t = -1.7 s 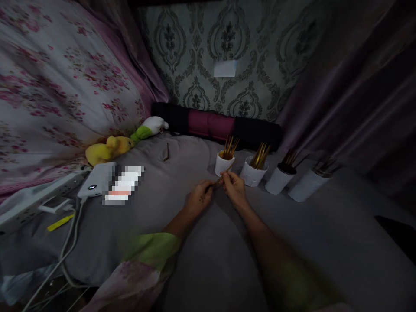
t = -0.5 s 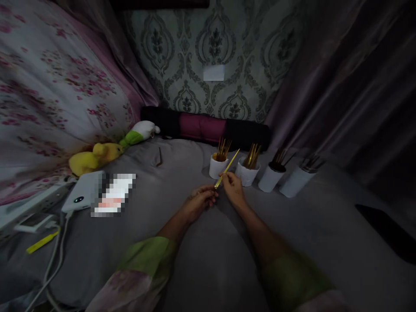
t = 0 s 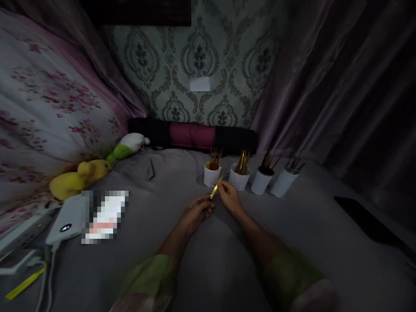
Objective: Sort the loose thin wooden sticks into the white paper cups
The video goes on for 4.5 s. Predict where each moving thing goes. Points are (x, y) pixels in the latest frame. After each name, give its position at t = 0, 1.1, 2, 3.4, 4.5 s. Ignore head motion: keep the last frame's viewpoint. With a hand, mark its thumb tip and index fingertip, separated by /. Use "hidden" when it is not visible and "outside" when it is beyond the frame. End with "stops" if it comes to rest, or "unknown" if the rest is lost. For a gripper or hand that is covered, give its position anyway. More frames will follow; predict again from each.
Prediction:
thin golden stick: (218, 185) (220, 182) (221, 180) (224, 149) (219, 161)
left hand: (211, 203)/(212, 197) (211, 204)/(212, 198) (209, 201)/(210, 198) (204, 198)/(207, 195) (204, 198)/(207, 195)
right hand: (219, 184)/(214, 184) (232, 159)/(229, 164) (234, 154)/(232, 161) (234, 130)/(231, 134) (226, 149)/(222, 153)

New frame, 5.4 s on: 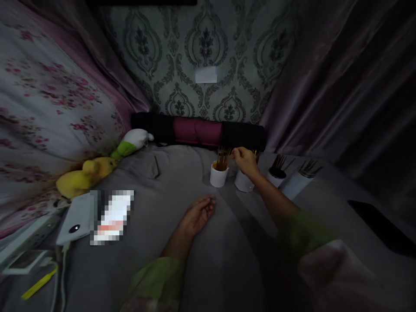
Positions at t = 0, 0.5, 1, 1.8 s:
right hand: (235, 149)/(231, 154) (238, 149)/(233, 152) (238, 156)/(233, 162) (222, 188)/(219, 195)

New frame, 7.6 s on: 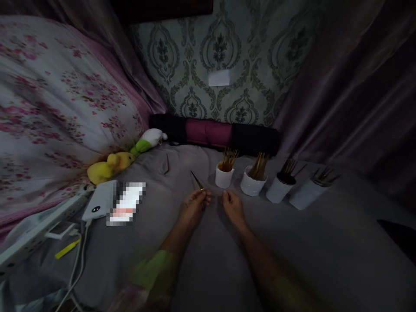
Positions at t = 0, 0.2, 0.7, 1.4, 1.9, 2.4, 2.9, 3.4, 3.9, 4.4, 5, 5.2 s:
thin golden stick: (198, 181) (199, 181) (200, 177) (218, 184) (222, 183) (223, 187) (227, 185) (231, 186) (232, 189) (231, 189) (249, 165) (253, 154)
left hand: (208, 192)/(208, 189) (210, 197)/(211, 192) (209, 199)/(210, 194) (214, 207)/(221, 201) (216, 208)/(223, 206) (220, 210)/(221, 207) (219, 210)/(221, 204) (220, 212)/(222, 206) (221, 213)/(222, 207) (219, 209)/(220, 205) (211, 202)/(214, 201) (211, 201)/(214, 201)
right hand: (225, 191)/(220, 198) (225, 191)/(220, 198) (224, 190)/(220, 196) (221, 188)/(217, 189) (219, 190)/(217, 192) (220, 192)/(218, 195) (223, 192)/(222, 198) (229, 187)/(226, 191) (244, 166)/(240, 172) (250, 165)/(247, 171) (270, 138)/(267, 147) (275, 126)/(271, 135)

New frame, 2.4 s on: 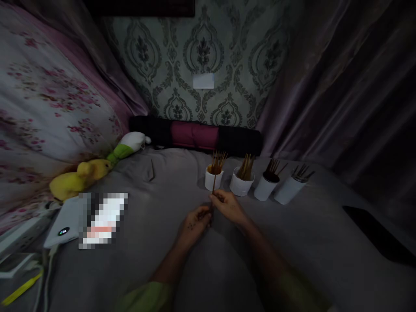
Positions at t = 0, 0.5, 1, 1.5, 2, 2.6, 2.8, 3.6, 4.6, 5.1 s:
thin golden stick: (213, 190) (218, 188) (221, 188) (222, 191) (222, 192) (238, 166) (241, 156) (225, 150) (216, 159) (215, 159)
left hand: (212, 214)/(213, 211) (211, 214)/(212, 208) (212, 216)/(213, 209) (213, 217)/(213, 210) (211, 213)/(212, 209) (202, 206)/(205, 205) stops
right hand: (211, 196)/(209, 199) (214, 195)/(214, 201) (219, 190)/(217, 194) (233, 168)/(230, 174) (239, 166)/(236, 172) (256, 140)/(254, 148) (260, 129)/(257, 137) (236, 128)/(231, 133) (219, 145)/(216, 150) (216, 150)/(215, 155)

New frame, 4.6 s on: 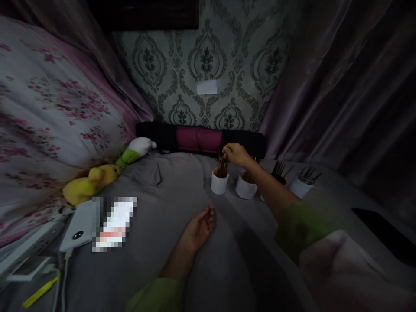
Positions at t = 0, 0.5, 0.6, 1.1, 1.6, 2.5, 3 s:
right hand: (225, 149)/(222, 153) (222, 154)/(220, 159) (222, 154)/(221, 159) (222, 153)/(221, 154) (226, 151)/(222, 151) (237, 148)/(233, 155) unknown

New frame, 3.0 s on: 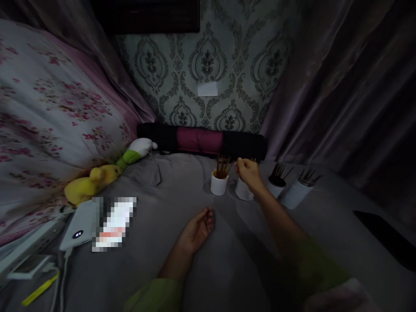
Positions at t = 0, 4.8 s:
left hand: (208, 210)/(211, 209) (164, 181)/(163, 184)

